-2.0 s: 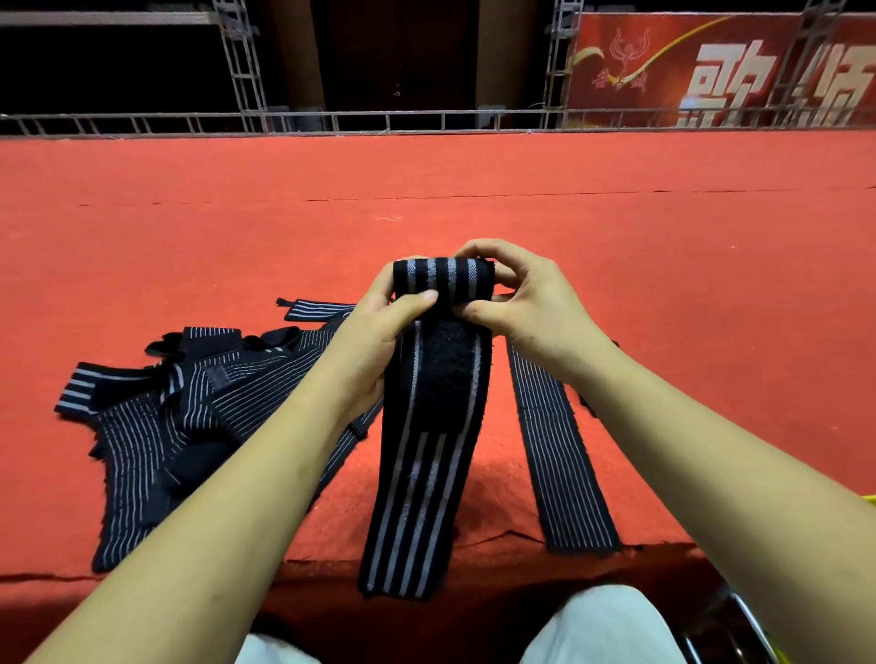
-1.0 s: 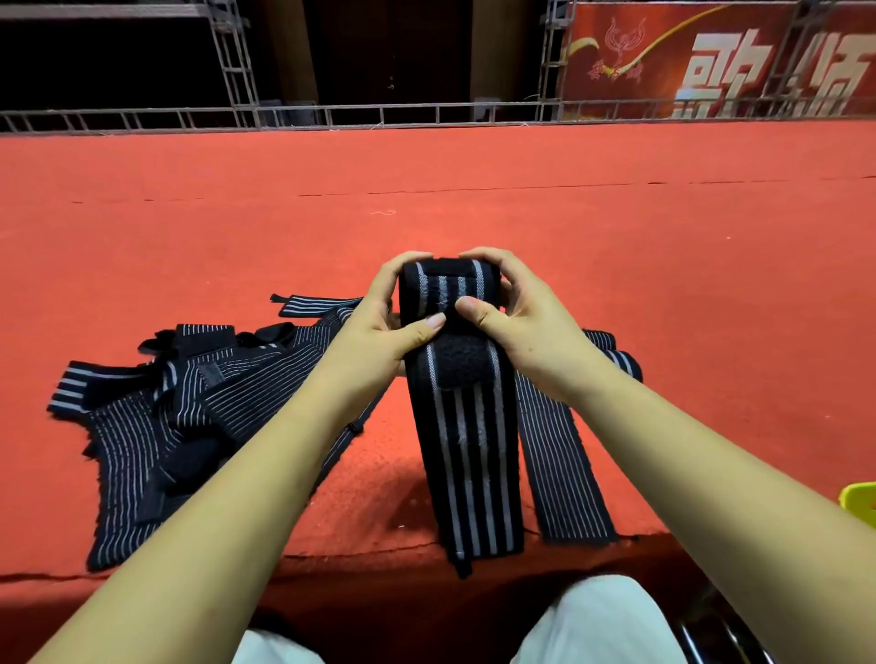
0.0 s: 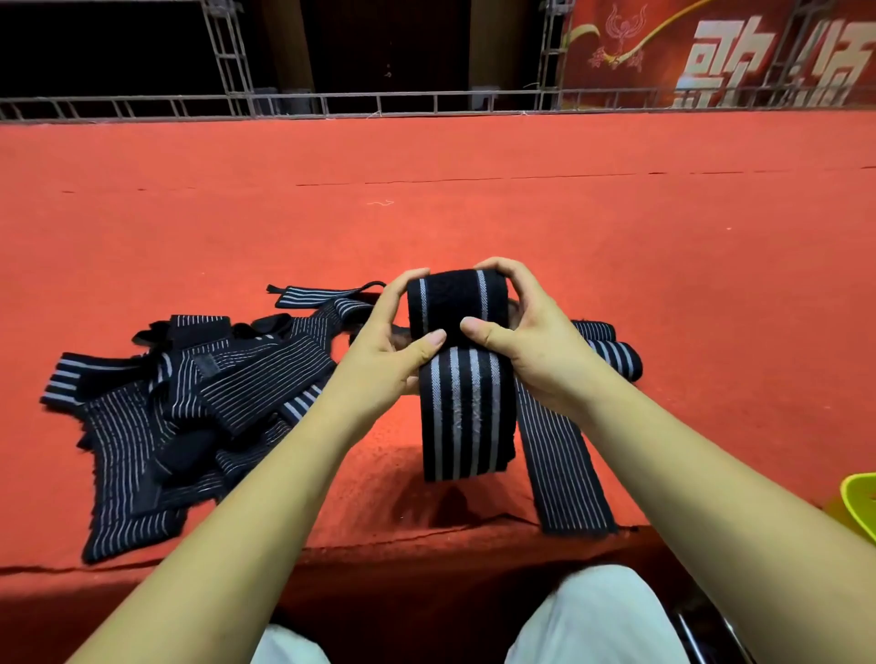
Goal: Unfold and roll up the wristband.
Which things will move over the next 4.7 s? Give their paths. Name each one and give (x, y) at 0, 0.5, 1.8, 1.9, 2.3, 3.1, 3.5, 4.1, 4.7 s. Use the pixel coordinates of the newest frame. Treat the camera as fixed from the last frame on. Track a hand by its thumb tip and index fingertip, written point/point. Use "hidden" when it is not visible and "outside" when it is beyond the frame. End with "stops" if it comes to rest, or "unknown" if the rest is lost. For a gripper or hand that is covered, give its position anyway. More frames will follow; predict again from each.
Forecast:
black wristband with wide gray stripes: (463, 353) (455, 361) (600, 417) (633, 418) (654, 420) (624, 421) stops
black pinstriped wristband with velcro patch: hidden hidden (403, 346) (403, 346) (403, 346) (398, 345) (393, 341) (449, 332) (445, 421)
left hand: (444, 333)/(435, 271) (435, 306)/(432, 314) (573, 429)/(555, 400) (603, 425)/(592, 399) (630, 421)/(615, 393) (360, 417)/(351, 388) (359, 413)/(349, 392) (446, 350)/(447, 325) (452, 332)/(465, 334)
right hand: (460, 327)/(469, 280) (468, 298)/(464, 297) (607, 397)/(628, 393) (638, 405)/(657, 399) (663, 411)/(667, 402) (437, 368)/(448, 379) (426, 356)/(430, 361) (466, 317)/(484, 309) (465, 341)/(462, 324)

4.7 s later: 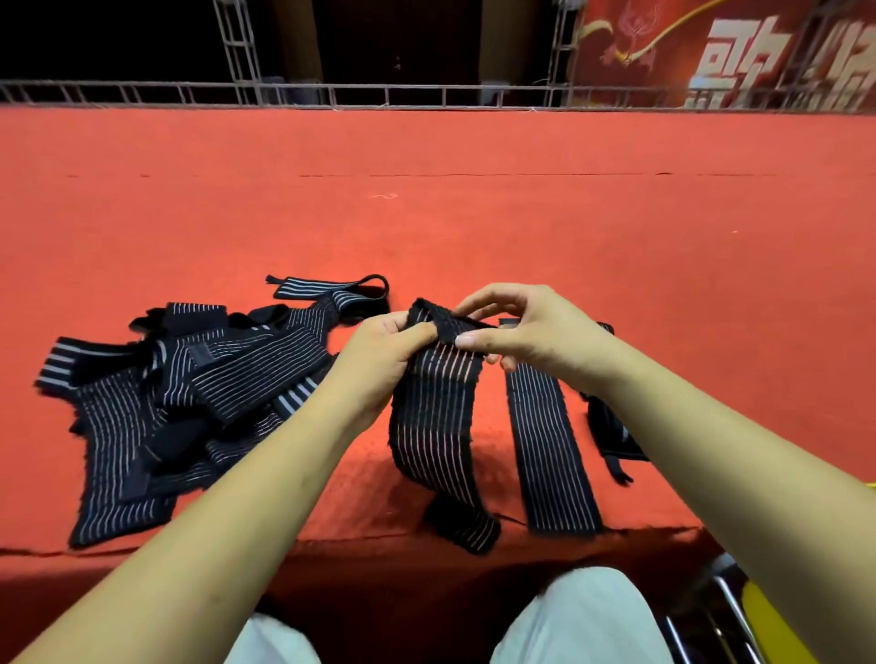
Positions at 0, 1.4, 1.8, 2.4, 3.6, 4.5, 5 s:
black pinstriped wristband: (545, 431) (545, 431) (545, 431) (545, 431) (474, 417) (448, 458) (427, 465)
black pinstriped wristband with velcro patch: (435, 418) (474, 417) (471, 416) (534, 393) (447, 400) (427, 442) (409, 459)
left hand: (446, 328)/(459, 331) (466, 357)/(473, 335) (465, 354)/(467, 340) (520, 406)/(532, 387) (403, 442)/(388, 423) (399, 462)/(371, 464) (401, 357)/(415, 377)
right hand: (458, 337)/(456, 320) (482, 347)/(460, 309) (484, 358)/(488, 348) (558, 269)/(574, 260) (517, 332)/(533, 327) (500, 357)/(504, 352) (469, 404)/(453, 391)

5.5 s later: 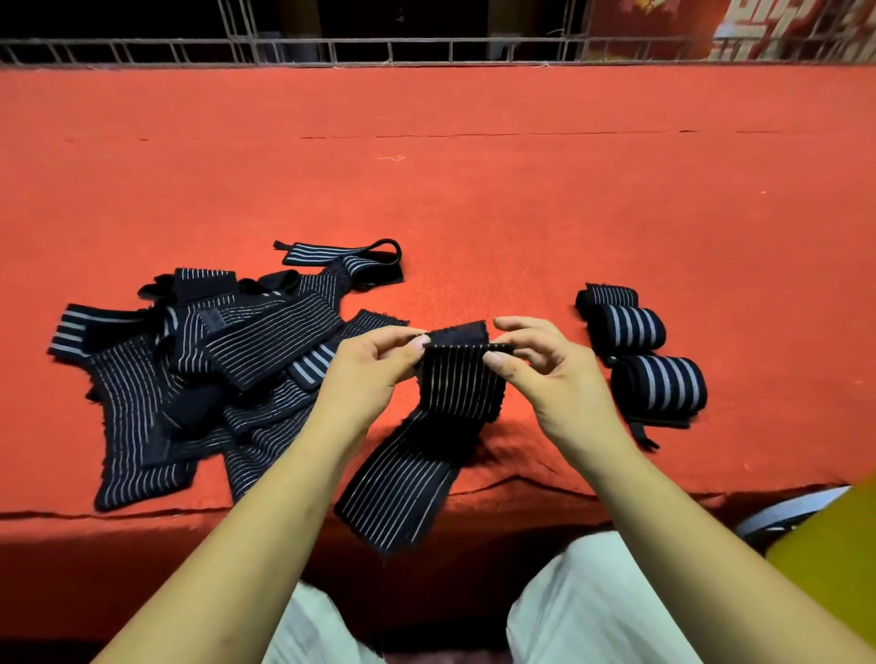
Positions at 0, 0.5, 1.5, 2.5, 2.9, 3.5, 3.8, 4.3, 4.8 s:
black pinstriped wristband: (449, 438) (447, 439) (453, 433) (464, 408) (472, 392) (480, 383) (479, 376) (487, 371) (497, 357)
black pinstriped wristband with velcro patch: (441, 422) (442, 423) (446, 423) (458, 401) (469, 386) (476, 379) (476, 372) (486, 368) (496, 354)
left hand: (423, 343)/(435, 338) (429, 336)/(457, 343) (458, 359)/(464, 347) (468, 332)/(472, 318) (462, 319)/(472, 296) (465, 307)/(477, 321) (472, 341)/(479, 315) (482, 337)/(487, 312) (485, 328)/(486, 327)
right hand: (487, 359)/(490, 349) (485, 358)/(486, 362) (497, 362)/(493, 337) (499, 353)/(501, 327) (506, 336)/(490, 324) (505, 339)/(488, 328) (508, 325)/(485, 339) (509, 330)/(485, 336) (507, 347)/(504, 334)

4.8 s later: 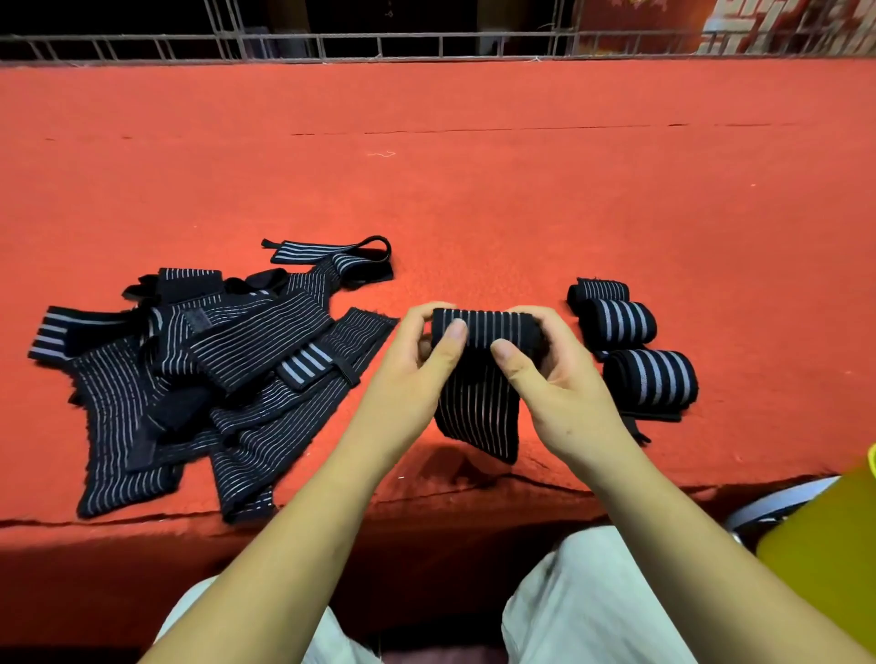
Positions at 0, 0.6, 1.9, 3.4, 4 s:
black pinstriped wristband: (483, 353) (492, 358) (529, 306) (520, 280) (520, 280)
black pinstriped wristband with velcro patch: (483, 350) (492, 356) (529, 306) (520, 280) (520, 280)
left hand: (471, 324)/(473, 323) (480, 347)/(484, 328) (525, 306)/(516, 299) (316, 384)/(301, 370) (309, 370)/(300, 356)
right hand: (495, 343)/(491, 330) (500, 345)/(498, 325) (535, 305)/(554, 299) (336, 365)/(352, 341) (351, 336)/(353, 336)

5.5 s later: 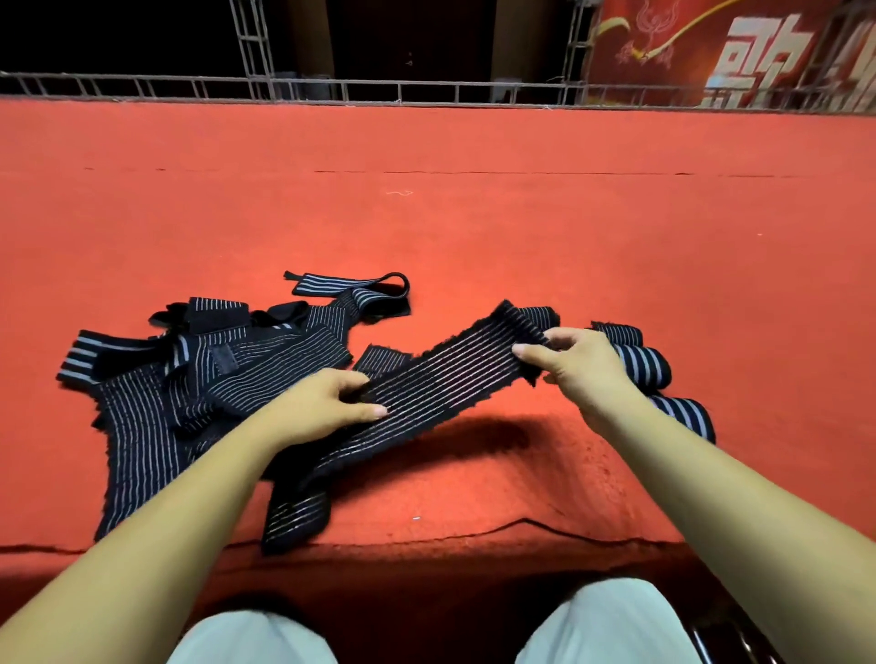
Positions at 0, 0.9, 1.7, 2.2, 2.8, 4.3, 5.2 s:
black pinstriped wristband: (418, 393) (423, 393) (449, 396) (491, 358) (478, 400) (463, 449) (465, 469)
black pinstriped wristband with velcro patch: (381, 363) (381, 363) (381, 363) (381, 363) (381, 363) (381, 363) (328, 453)
left hand: (386, 410)/(378, 410) (383, 379)/(373, 382) (435, 378)/(431, 371) (483, 415)/(495, 403) (463, 448)/(454, 406) (436, 497)/(432, 483) (314, 452)/(318, 442)
right hand: (515, 348)/(525, 354) (469, 399)/(482, 393) (450, 362)/(456, 356) (525, 240)/(527, 238) (493, 295)/(498, 297) (452, 421)/(453, 392) (344, 432)/(369, 438)

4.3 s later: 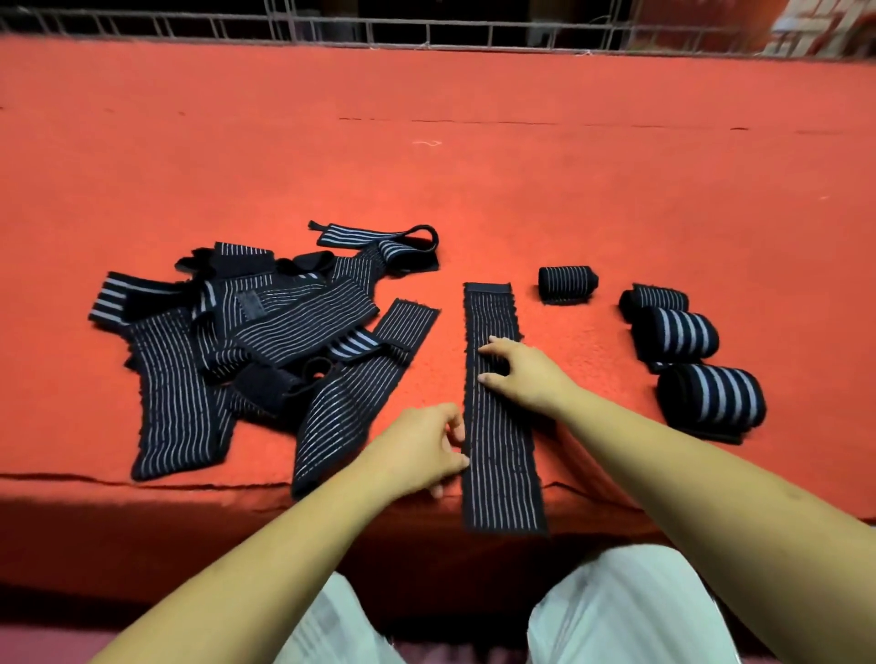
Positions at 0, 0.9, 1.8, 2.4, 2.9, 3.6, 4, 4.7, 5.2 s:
black pinstriped wristband: (497, 408) (502, 427) (502, 427) (502, 427) (502, 427) (502, 427) (502, 427) (502, 427) hidden
black pinstriped wristband with velcro patch: (356, 397) (356, 405) (504, 309) (431, 351) (456, 335) (532, 342) (522, 371) (506, 372) (498, 392)
left hand: (463, 455)/(459, 441) (341, 403)/(345, 393) (401, 372)/(386, 350) (419, 318)/(428, 321) (424, 335)/(446, 327) (492, 383)/(486, 358) (489, 422)/(500, 417) (493, 456)/(460, 454) (498, 445)/(485, 390)
right hand: (480, 381)/(481, 352) (370, 385)/(396, 393) (527, 255)/(535, 261) (461, 356)/(469, 354) (489, 324)/(479, 302) (579, 225)/(596, 224) (579, 254)/(592, 256) (530, 256)/(537, 255) (499, 270)/(503, 269)

